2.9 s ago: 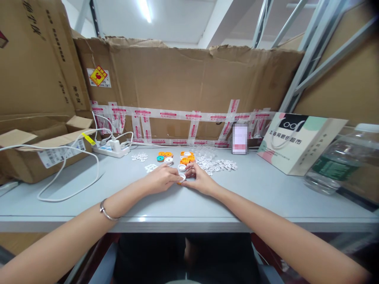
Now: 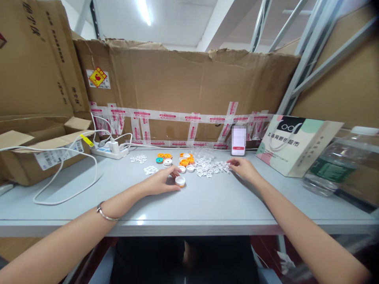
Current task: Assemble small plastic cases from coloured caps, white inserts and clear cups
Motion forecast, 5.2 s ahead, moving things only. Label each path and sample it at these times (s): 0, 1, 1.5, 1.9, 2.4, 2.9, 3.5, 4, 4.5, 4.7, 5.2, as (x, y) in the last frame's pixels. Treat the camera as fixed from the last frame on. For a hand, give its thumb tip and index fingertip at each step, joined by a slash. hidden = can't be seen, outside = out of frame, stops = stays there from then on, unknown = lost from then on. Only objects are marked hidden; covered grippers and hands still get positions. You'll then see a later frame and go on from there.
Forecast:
small white plastic insert: (229, 163) (175, 159) (181, 149) (183, 160) (187, 164) (187, 160) (186, 160) stops
small clear plastic cup: hidden hidden hidden (204, 164) (193, 161) (189, 159) (188, 159) (187, 161) (186, 162) hidden hidden
left hand: (180, 189)/(183, 174) (176, 167)/(178, 154) (182, 157)/(183, 145) (183, 168)/(186, 155) (186, 172)/(191, 160) (187, 169)/(191, 155) (185, 166)/(190, 155) (186, 167)/(191, 156) (187, 168)/(190, 157) stops
right hand: (230, 165)/(227, 164) (174, 160)/(177, 156) (207, 156)/(210, 155) (204, 165)/(206, 165) (193, 161)/(198, 160) (190, 155)/(188, 156) (188, 158)/(185, 155) (188, 159)/(182, 155) (187, 161)/(182, 157) (186, 162)/(181, 159) (186, 160)/(184, 156)

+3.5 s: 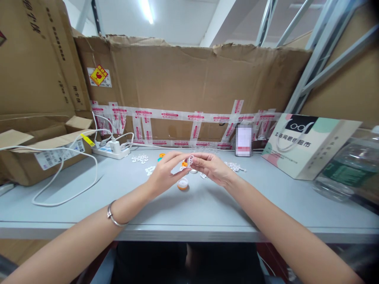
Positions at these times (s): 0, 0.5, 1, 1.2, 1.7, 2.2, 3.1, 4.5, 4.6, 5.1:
small white plastic insert: (190, 162) (189, 162) (189, 164) (188, 165) (189, 164) (186, 160) (193, 175) (192, 168) (191, 167) (186, 166)
small clear plastic cup: hidden hidden hidden hidden hidden (207, 161) (196, 166) (192, 167) (192, 167) hidden
left hand: (189, 168)/(194, 156) (189, 169)/(195, 157) (190, 170)/(194, 158) (190, 170)/(193, 159) (191, 171)/(193, 158) (188, 166)/(187, 157) (194, 186)/(199, 172) (192, 177)/(195, 163) (192, 177)/(195, 163) (188, 172)/(189, 163)
right hand: (192, 159)/(188, 157) (191, 161)/(185, 157) (191, 162)/(185, 158) (189, 164)/(185, 160) (190, 162)/(187, 157) (205, 161)/(206, 161) (195, 165)/(197, 164) (193, 158)/(192, 156) (193, 158)/(193, 156) (187, 164)/(187, 162)

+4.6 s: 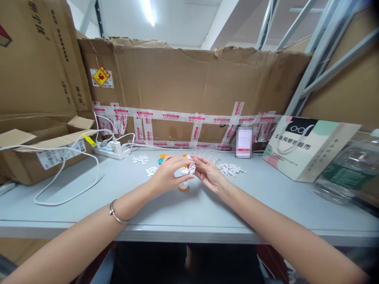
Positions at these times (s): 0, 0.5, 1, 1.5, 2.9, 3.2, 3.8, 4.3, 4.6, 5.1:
small white plastic insert: (192, 168) (187, 167) (189, 163) (188, 165) (191, 164) (191, 163) (201, 155) (195, 160) (192, 165) (193, 166)
left hand: (193, 178)/(196, 164) (189, 172)/(190, 164) (189, 168)/(192, 158) (190, 171)/(192, 162) (192, 170)/(191, 162) (192, 170)/(192, 162) (191, 179)/(190, 170) (186, 187)/(185, 180) (186, 185)/(187, 175) (185, 181)/(189, 176)
right hand: (194, 159)/(194, 157) (188, 165)/(188, 163) (192, 161)/(192, 159) (191, 163)/(191, 160) (189, 167)/(194, 161) (191, 167)/(198, 160) (201, 152)/(204, 150) (194, 159)/(193, 156) (190, 164)/(189, 161) (191, 163)/(191, 161)

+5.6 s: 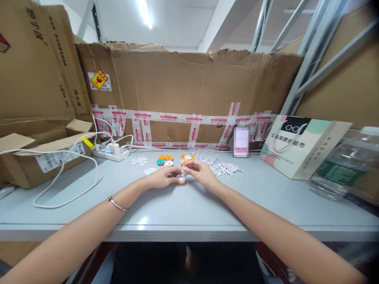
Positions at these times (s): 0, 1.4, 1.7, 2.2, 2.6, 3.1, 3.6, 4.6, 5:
orange cap with white ring: (181, 180) (181, 167) (179, 164) (180, 154) (185, 153) (183, 159) (183, 158) (183, 162) (185, 161)
small white plastic insert: (184, 170) (197, 172) (196, 183) (197, 175) (201, 176) (197, 178) (193, 176) (199, 180) hidden
left hand: (182, 181)/(184, 177) (181, 173)/(183, 166) (179, 170)/(182, 161) (178, 154)/(183, 150) (187, 154)/(186, 151) (186, 160)/(186, 158) (182, 162)/(185, 154) (183, 166)/(185, 159) (184, 164)/(187, 158)
right hand: (182, 171)/(183, 167) (193, 166)/(195, 168) (184, 166)/(186, 177) (186, 154)/(192, 167) (191, 154)/(194, 166) (186, 158)/(191, 168) (188, 157)/(184, 162) (189, 160)/(189, 162) (190, 159)/(190, 161)

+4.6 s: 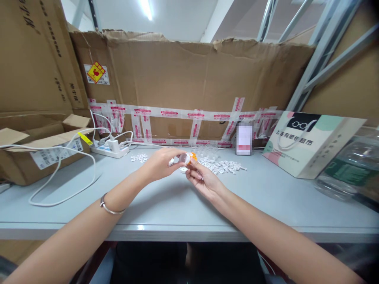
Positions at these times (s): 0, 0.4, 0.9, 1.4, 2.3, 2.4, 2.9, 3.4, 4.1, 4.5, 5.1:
orange cap with white ring: (185, 159) (187, 158) (189, 165) (196, 174) (190, 172) stops
small white plastic insert: (201, 178) hidden hidden hidden (197, 196) stops
left hand: (185, 164)/(187, 157) (186, 162)/(189, 156) (188, 171)/(194, 162) (191, 180)/(200, 170) (188, 173)/(197, 167) (187, 172)/(197, 166) (188, 168)/(197, 164) (187, 171)/(195, 165) stops
right hand: (191, 158)/(191, 160) (192, 156)/(192, 158) (195, 166)/(194, 166) (199, 180)/(198, 176) (197, 174)/(194, 171) stops

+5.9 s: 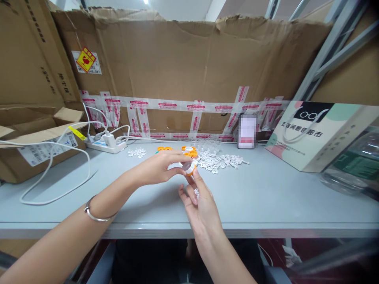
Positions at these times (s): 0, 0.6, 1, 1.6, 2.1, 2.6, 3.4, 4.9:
orange cap with white ring: (191, 167) (191, 167) (190, 167) (189, 168) (191, 168) (189, 166) (197, 171) (199, 162)
small white plastic insert: (197, 192) (198, 193) (196, 193) (196, 194) (196, 193) (199, 190) (218, 183) (219, 181)
left hand: (185, 169)/(194, 169) (186, 169)/(192, 170) (185, 168)/(194, 167) (184, 168)/(192, 166) (185, 172)/(192, 168) (188, 173)/(193, 169) (187, 175)/(202, 169) (188, 165)/(202, 160)
right hand: (197, 169)/(190, 169) (196, 169)/(190, 168) (195, 168)/(190, 167) (193, 169)/(189, 168) (194, 169)/(189, 169) (193, 169)/(188, 170) (206, 166)/(203, 172) (197, 170)/(204, 149)

